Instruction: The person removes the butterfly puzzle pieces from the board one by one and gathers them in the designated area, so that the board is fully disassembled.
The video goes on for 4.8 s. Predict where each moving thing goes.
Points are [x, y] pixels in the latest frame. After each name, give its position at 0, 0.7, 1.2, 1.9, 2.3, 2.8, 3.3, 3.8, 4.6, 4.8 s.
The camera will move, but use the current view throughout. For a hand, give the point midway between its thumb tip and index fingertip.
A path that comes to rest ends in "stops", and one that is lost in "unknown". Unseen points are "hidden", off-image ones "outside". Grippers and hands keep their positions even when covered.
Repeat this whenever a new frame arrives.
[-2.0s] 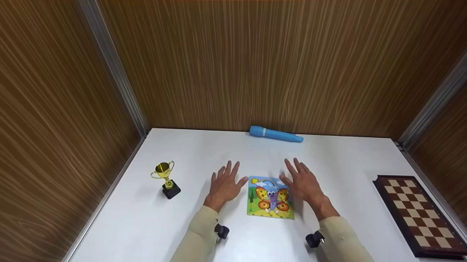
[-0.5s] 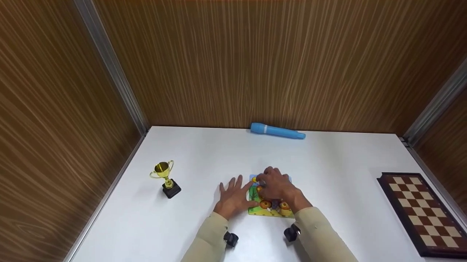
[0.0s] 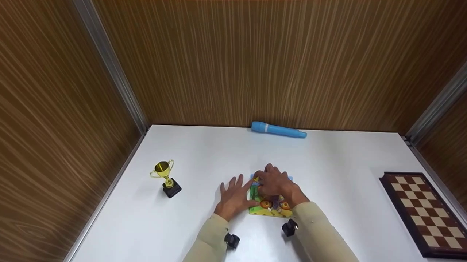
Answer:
right hand: [260, 181] [261, 183] [271, 183] [261, 181] [260, 182] [261, 183] [261, 183] [263, 183] [262, 181] [261, 179]

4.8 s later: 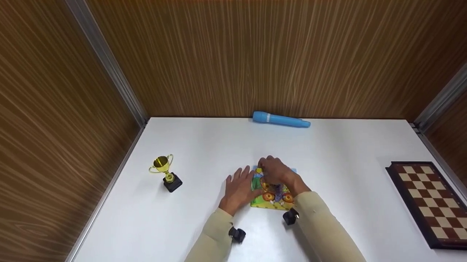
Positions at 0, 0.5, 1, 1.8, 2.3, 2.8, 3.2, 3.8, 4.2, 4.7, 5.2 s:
puzzle piece with yellow sun: [260, 172] [261, 172] [262, 171] [294, 168] [308, 174] [305, 174] [307, 174] stops
left hand: [262, 178] [263, 178] [261, 176] [261, 176] [263, 176] [268, 182] [270, 185] [269, 192] stops
right hand: [263, 171] [264, 171] [265, 168] [300, 162] [314, 168] [308, 168] [286, 171] [273, 177] stops

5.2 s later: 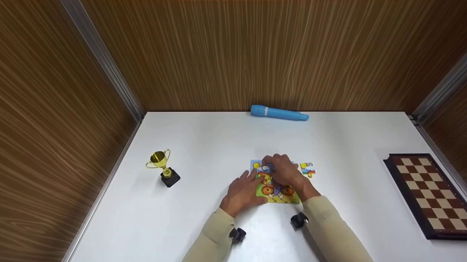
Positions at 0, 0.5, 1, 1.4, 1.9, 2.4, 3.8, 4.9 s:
puzzle piece with rainbow: [267, 167] [270, 167] [273, 164] [286, 158] [316, 161] [324, 166] [328, 169] [328, 169]
right hand: [270, 168] [273, 164] [275, 162] [290, 154] [321, 156] [328, 161] [285, 169] [283, 169]

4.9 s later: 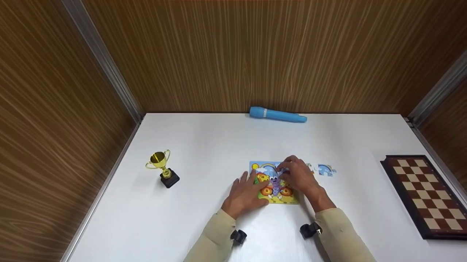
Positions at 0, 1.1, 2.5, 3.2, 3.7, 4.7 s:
puzzle piece with cloud and wing tip: [284, 170] [310, 165] [345, 173] stops
left hand: [272, 188] [272, 188] [271, 187] [261, 176] [260, 179] [260, 180]
right hand: [282, 170] [316, 157] [351, 158] [296, 169] [268, 177] [266, 177]

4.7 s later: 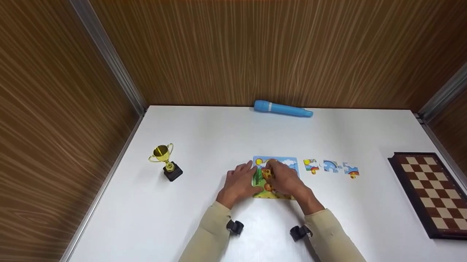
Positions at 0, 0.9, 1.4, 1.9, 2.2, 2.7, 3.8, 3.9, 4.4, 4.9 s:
puzzle piece with green tree and wing: [262, 175] [265, 173] [298, 168] [313, 179] [315, 180] [313, 181] [318, 182] stops
right hand: [270, 172] [278, 167] [305, 163] [320, 173] [323, 175] [320, 173] [282, 174] stops

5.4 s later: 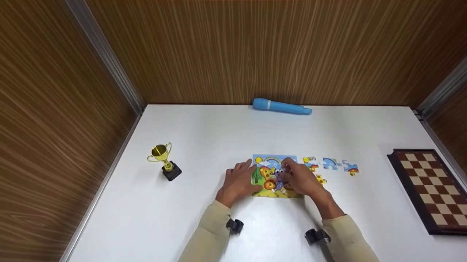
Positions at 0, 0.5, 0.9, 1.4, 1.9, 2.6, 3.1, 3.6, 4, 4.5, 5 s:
puzzle piece with purple butterfly face: [280, 175] [295, 170] [315, 171] [332, 179] stops
right hand: [284, 170] [301, 165] [322, 166] [338, 172] [343, 172] [313, 169] [292, 176] [293, 174] [294, 174] [294, 176] [297, 176]

